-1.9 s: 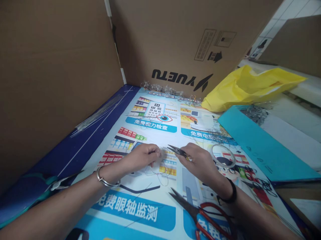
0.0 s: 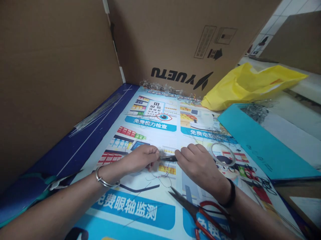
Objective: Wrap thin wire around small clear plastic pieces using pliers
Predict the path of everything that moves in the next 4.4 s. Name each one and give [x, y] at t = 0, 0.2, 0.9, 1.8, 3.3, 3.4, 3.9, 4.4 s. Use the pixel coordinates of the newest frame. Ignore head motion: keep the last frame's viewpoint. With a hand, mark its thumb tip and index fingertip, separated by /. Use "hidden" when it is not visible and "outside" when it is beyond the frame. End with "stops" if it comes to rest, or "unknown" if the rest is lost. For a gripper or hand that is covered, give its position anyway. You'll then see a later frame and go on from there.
thin silver wire loop piece: [160, 167] [159, 167] [160, 165] [161, 163] [163, 156] stops
left hand: [163, 155]/[157, 164] [163, 155]/[157, 164] [163, 154]/[159, 163] [163, 153]/[160, 161] [163, 150]/[161, 156] stops

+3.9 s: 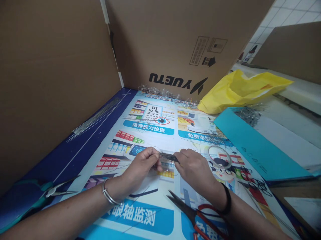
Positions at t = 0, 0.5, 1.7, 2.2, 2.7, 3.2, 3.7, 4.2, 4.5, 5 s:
small dark pliers with yellow handles: [175, 158] [177, 159] [176, 160] [183, 153] [178, 158] [180, 156] [180, 154] [180, 157] [177, 159] [177, 159]
left hand: [162, 153]/[159, 161] [162, 152]/[159, 159] [161, 155]/[159, 160] [157, 149]/[156, 154] [158, 150]/[157, 157] [161, 153]/[158, 159] [163, 159]/[162, 164] [161, 153]/[159, 159] stops
right hand: [177, 159]/[175, 161] [174, 161]/[177, 166] [178, 161]/[178, 164] [180, 156]/[181, 158] [180, 159]/[181, 163] [183, 158]/[183, 160] [179, 155]/[178, 156] [181, 157]/[181, 160] [179, 160]/[181, 164] [179, 160]/[180, 164]

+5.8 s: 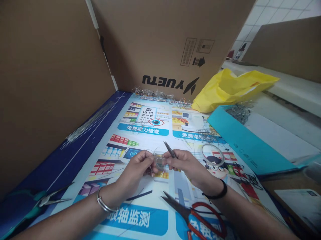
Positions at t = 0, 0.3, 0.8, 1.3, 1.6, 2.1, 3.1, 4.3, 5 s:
small dark pliers with yellow handles: [173, 155] [175, 154] [180, 156] [179, 155] [177, 155] [176, 158] [177, 159] [174, 160] [173, 162]
thin silver wire loop piece: [159, 161] [160, 162] [165, 168] [167, 171] [166, 170] [167, 174] [167, 175] [163, 174] [163, 176]
left hand: [155, 156]/[153, 162] [157, 156]/[155, 160] [159, 159]/[158, 162] [162, 165]/[159, 168] [163, 165]/[161, 168] [164, 166]/[161, 171] [164, 167]/[163, 168] [158, 166]/[156, 168] [159, 167]/[157, 169]
right hand: [167, 161]/[164, 159] [168, 157]/[165, 155] [172, 159]/[167, 153] [172, 160]/[167, 154] [170, 160]/[166, 159] [169, 164]/[167, 164] [169, 165]/[168, 164] [168, 168]/[166, 166] [168, 168]/[167, 169]

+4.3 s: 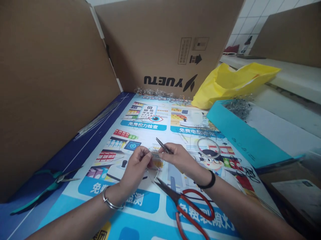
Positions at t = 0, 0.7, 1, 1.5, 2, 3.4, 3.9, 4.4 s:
thin silver wire loop piece: [155, 161] [156, 162] [157, 164] [158, 164] [157, 164] [159, 169] stops
left hand: [151, 153]/[149, 155] [152, 154]/[151, 156] [155, 155]/[153, 157] [155, 154]/[154, 159] [154, 154]/[154, 158] [159, 159]/[156, 162] [160, 162]/[158, 168] [161, 163]/[159, 167]

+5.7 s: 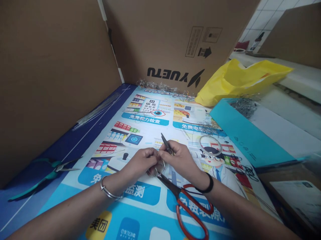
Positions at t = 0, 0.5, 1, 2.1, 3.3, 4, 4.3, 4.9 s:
thin silver wire loop piece: [159, 165] [154, 156] [153, 156] [153, 156] [154, 157] stops
left hand: [163, 157]/[158, 161] [155, 149]/[154, 151] [153, 150]/[154, 152] [154, 149]/[152, 153] [155, 149]/[152, 155] [154, 149]/[151, 153] [155, 151]/[153, 155] [155, 152]/[154, 155]
right hand: [162, 153]/[161, 152] [163, 148]/[162, 147] [167, 150]/[166, 148] [164, 153]/[169, 153] stops

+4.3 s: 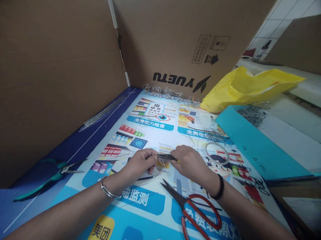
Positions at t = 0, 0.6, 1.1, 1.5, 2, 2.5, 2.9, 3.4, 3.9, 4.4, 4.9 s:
small dark pliers with yellow handles: [172, 157] [172, 158] [172, 158] [174, 160] [172, 164] [171, 166] [170, 168] [170, 168] [172, 162] [173, 157] [158, 141]
thin silver wire loop piece: [159, 164] [159, 165] [159, 165] [158, 168] [155, 174] [152, 176] [152, 178] [152, 178] [155, 172] [137, 143] [117, 133]
left hand: [160, 157]/[158, 161] [160, 158]/[159, 161] [160, 156]/[158, 160] [160, 161]/[158, 165] [160, 168]/[160, 171] [158, 169]/[159, 171] [158, 175]/[158, 177] [156, 175]/[157, 177] [160, 163]/[160, 164] [137, 135]/[137, 138] [117, 122]/[119, 125]
right hand: [171, 161]/[174, 159] [169, 162]/[173, 161] [167, 161]/[175, 163] [169, 164]/[175, 164] [169, 166]/[173, 167] [167, 168]/[172, 168] [168, 169]/[172, 170] [168, 169]/[172, 170] [170, 164]/[174, 165] [168, 160]/[176, 159] [154, 143]/[160, 141]

